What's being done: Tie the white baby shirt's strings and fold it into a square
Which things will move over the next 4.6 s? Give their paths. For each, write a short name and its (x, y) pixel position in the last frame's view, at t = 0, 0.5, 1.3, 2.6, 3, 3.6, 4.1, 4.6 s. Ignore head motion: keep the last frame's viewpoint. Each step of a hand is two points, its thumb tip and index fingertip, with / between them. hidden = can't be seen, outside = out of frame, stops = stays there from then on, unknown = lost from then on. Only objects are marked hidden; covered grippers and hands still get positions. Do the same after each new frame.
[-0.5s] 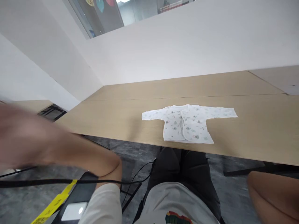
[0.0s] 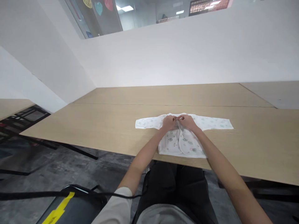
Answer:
white patterned baby shirt: (181, 134) (182, 133) (183, 133) (184, 133) (184, 134) (184, 134) (183, 132) (182, 126)
left hand: (176, 118)/(178, 118) (178, 120)/(179, 119) (178, 119)/(180, 118) (179, 126)/(182, 127) (180, 126)/(181, 126) (180, 123)/(181, 125) (178, 124)/(179, 125) (179, 124)/(179, 123)
right hand: (179, 118)/(177, 118) (182, 121)/(180, 119) (181, 121)/(179, 117) (182, 127)/(187, 129) (182, 128)/(184, 128) (179, 127)/(183, 129) (180, 126)/(183, 126) (183, 119)/(182, 119)

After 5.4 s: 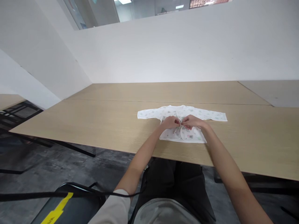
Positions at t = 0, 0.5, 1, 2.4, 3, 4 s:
white patterned baby shirt: (181, 123) (181, 124) (180, 124) (178, 113) (179, 124) (179, 125)
left hand: (178, 126)/(180, 126) (178, 125)/(180, 125) (179, 123)/(180, 121) (143, 95)/(144, 95) (138, 124)/(142, 123) (144, 114)/(141, 111)
right hand: (183, 126)/(185, 128) (181, 126)/(181, 127) (180, 125)/(180, 126) (227, 102)/(226, 103) (236, 133)/(231, 129) (232, 133)/(238, 127)

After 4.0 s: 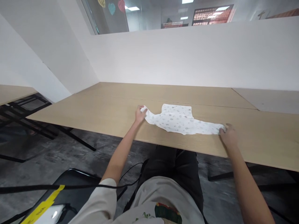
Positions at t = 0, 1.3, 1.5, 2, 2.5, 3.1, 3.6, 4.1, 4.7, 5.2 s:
left hand: (147, 109)/(145, 106) (161, 118)/(163, 118) (157, 122)/(161, 121) (169, 119)/(167, 121) (159, 122)/(163, 122) (158, 125)/(164, 125) (158, 111)/(162, 109) (158, 111)/(159, 110) (160, 114)/(160, 113) (160, 114)/(160, 113)
right hand: (222, 128)/(227, 124) (181, 121)/(179, 118) (197, 127)/(194, 125) (190, 128)/(191, 127) (196, 133)/(191, 129) (198, 133)/(195, 132) (190, 116)/(189, 115) (190, 116)/(190, 114) (186, 117)/(187, 117) (187, 116)/(187, 116)

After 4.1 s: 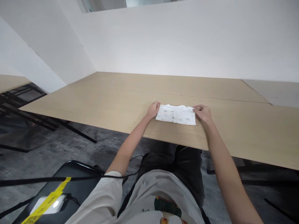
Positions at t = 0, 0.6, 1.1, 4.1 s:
left hand: (159, 105)/(160, 104) (160, 107)/(161, 107) (160, 107)/(161, 107) (175, 128)/(172, 127)

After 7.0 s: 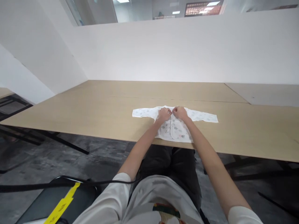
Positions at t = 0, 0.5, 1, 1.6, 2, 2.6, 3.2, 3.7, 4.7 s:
left hand: (171, 112)/(170, 113) (171, 113)/(172, 113) (171, 113)/(172, 113) (173, 113)/(173, 114) (171, 117)/(171, 118) (172, 119)/(172, 119) (174, 117)/(174, 118) (171, 127)/(171, 127) (171, 128)/(172, 125)
right hand: (175, 111)/(173, 113) (174, 113)/(171, 112) (175, 113)/(171, 112) (174, 112)/(174, 109) (173, 118)/(175, 119) (173, 119)/(174, 118) (174, 118)/(175, 119) (174, 128)/(176, 128) (174, 126)/(181, 125)

